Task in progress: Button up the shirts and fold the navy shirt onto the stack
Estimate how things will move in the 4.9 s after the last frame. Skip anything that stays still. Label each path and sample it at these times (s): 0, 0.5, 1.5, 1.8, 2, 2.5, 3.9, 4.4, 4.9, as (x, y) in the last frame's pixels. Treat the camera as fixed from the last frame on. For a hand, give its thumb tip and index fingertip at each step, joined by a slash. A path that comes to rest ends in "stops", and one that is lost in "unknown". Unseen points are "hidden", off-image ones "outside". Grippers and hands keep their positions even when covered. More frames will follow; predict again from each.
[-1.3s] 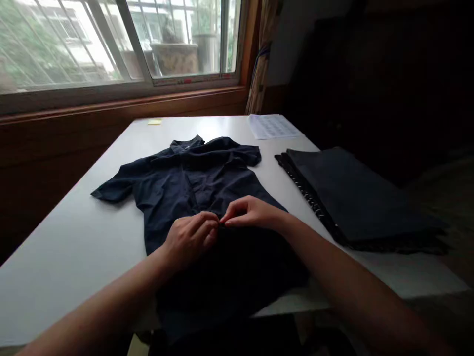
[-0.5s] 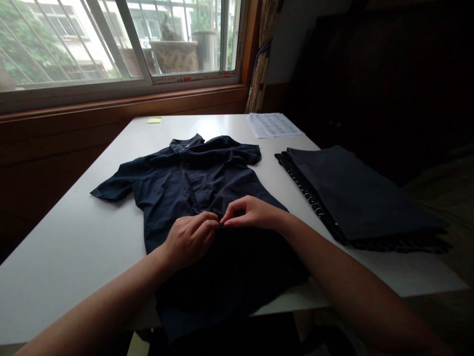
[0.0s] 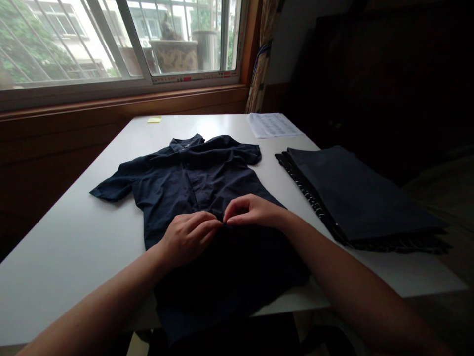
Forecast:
navy short-sleeved shirt: (207, 205) (207, 203) (207, 204) (208, 201) (209, 200) (209, 201) (211, 201) (206, 208) (201, 223)
left hand: (215, 230)/(220, 226) (213, 225)/(216, 222) (215, 236)/(225, 232) (217, 230)/(223, 220) (216, 228)/(222, 219) (208, 222)/(216, 223) (210, 222)/(212, 208) (213, 241)/(223, 238) (189, 289)/(200, 292)
right hand: (229, 225)/(225, 223) (234, 228)/(228, 222) (233, 211)/(231, 209) (232, 221)/(232, 219) (232, 217)/(231, 217) (233, 213)/(232, 213) (237, 218)/(235, 215) (233, 202)/(232, 203) (235, 209)/(225, 193)

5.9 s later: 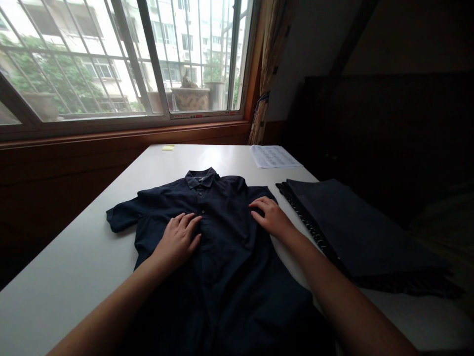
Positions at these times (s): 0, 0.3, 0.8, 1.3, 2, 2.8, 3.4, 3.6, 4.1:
navy short-sleeved shirt: (209, 265) (207, 265) (205, 270) (207, 291) (207, 302) (198, 295) (194, 289) (194, 282) (193, 264)
left hand: (199, 235)/(201, 218) (192, 229)/(195, 221) (187, 233)/(189, 233) (197, 241)/(199, 244) (205, 264)/(198, 272) (139, 228)/(137, 224) (173, 206)/(172, 206) (171, 196)/(171, 196) (176, 188)/(177, 186)
right hand: (253, 212)/(249, 208) (254, 214)/(252, 212) (250, 217)/(261, 227) (249, 223)/(253, 229) (244, 234)/(252, 241) (253, 217)/(259, 219) (223, 200)/(218, 195) (217, 205)/(217, 195) (223, 184)/(224, 183)

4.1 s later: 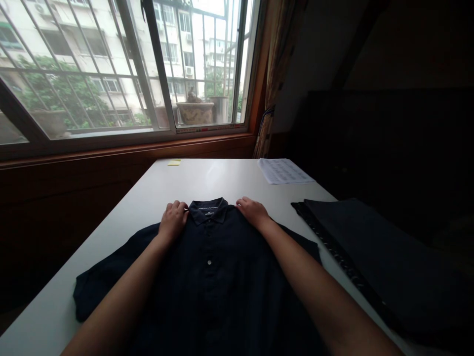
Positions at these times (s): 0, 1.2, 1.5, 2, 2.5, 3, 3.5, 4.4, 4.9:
navy short-sleeved shirt: (210, 307) (212, 306) (212, 312) (212, 324) (211, 320) (212, 309) (211, 299) (211, 294) (211, 305)
left hand: (188, 212)/(189, 210) (191, 235)/(189, 218) (187, 240)/(185, 222) (168, 258)/(173, 243) (182, 234)/(181, 227) (184, 223)/(183, 213) (202, 213)/(200, 202) (200, 215)/(199, 205) (197, 218)/(198, 214)
right hand: (237, 206)/(237, 205) (242, 227)/(240, 212) (265, 231)/(262, 215) (270, 226)/(269, 212) (230, 232)/(232, 219) (233, 220)/(235, 210) (215, 213)/(218, 203) (218, 214)/(218, 206) (226, 222)/(227, 211)

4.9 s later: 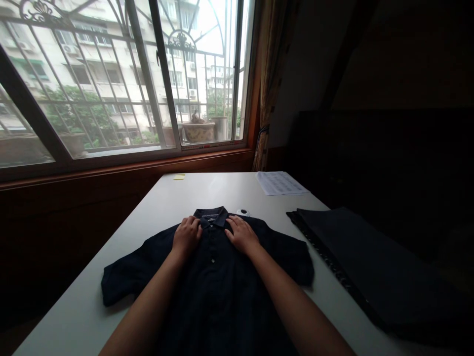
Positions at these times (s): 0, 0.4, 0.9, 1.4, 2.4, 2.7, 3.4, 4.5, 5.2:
navy short-sleeved shirt: (213, 307) (219, 324) (222, 308) (223, 282) (223, 279) (220, 278) (220, 279) (221, 284) (223, 283)
left hand: (201, 226)/(201, 223) (205, 235)/(207, 232) (207, 225)/(210, 221) (210, 216)/(210, 209) (212, 211)/(210, 202) (212, 211)/(210, 202) (216, 213)/(216, 209) (219, 213)/(219, 213) (219, 212)/(219, 212)
right hand: (227, 230)/(227, 220) (239, 243)/(239, 231) (240, 232)/(241, 222) (234, 217)/(233, 207) (224, 216)/(221, 206) (220, 238)/(215, 227) (229, 265)/(218, 250) (281, 231)/(283, 223) (291, 221)/(291, 219)

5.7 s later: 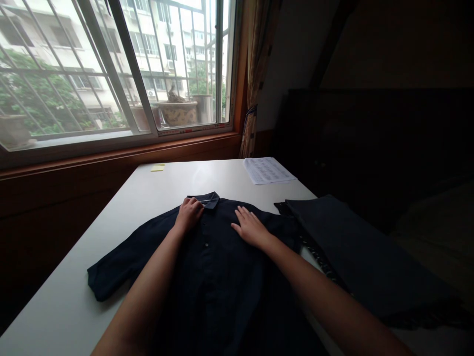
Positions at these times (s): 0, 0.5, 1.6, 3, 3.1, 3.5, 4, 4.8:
navy short-sleeved shirt: (207, 289) (209, 288) (200, 288) (204, 267) (204, 265) (204, 256) (205, 252) (205, 250)
left hand: (203, 209)/(203, 209) (194, 207)/(198, 205) (163, 223)/(164, 215) (181, 207)/(178, 200) (181, 206)/(179, 199) (182, 201)/(180, 195) (183, 199)/(180, 193) (186, 198)/(185, 192)
right hand: (233, 223)/(236, 210) (239, 219)/(242, 206) (226, 212)/(228, 206) (226, 199)/(228, 193) (226, 197)/(228, 191) (224, 194)/(226, 188) (224, 191)/(226, 186) (216, 192)/(218, 188)

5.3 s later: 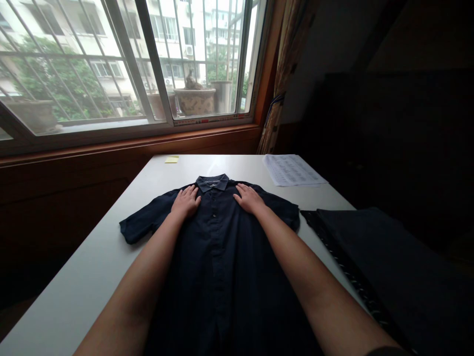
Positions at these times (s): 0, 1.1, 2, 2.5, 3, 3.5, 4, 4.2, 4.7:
navy short-sleeved shirt: (216, 253) (216, 255) (221, 251) (220, 250) (220, 244) (218, 243) (216, 253) stops
left hand: (201, 197)/(199, 189) (166, 227)/(168, 215) (170, 211)/(172, 202) (190, 202)/(187, 194) (193, 193)/(190, 187) (189, 203)/(190, 193) (156, 279)/(163, 255) (144, 352)/(152, 308) outside
right hand: (234, 195)/(236, 186) (274, 221)/(272, 212) (269, 212)/(269, 205) (245, 194)/(244, 192) (238, 186)/(240, 186) (244, 192)/(244, 186) (286, 255)/(283, 238) (301, 310)/(292, 275) outside/(319, 339)

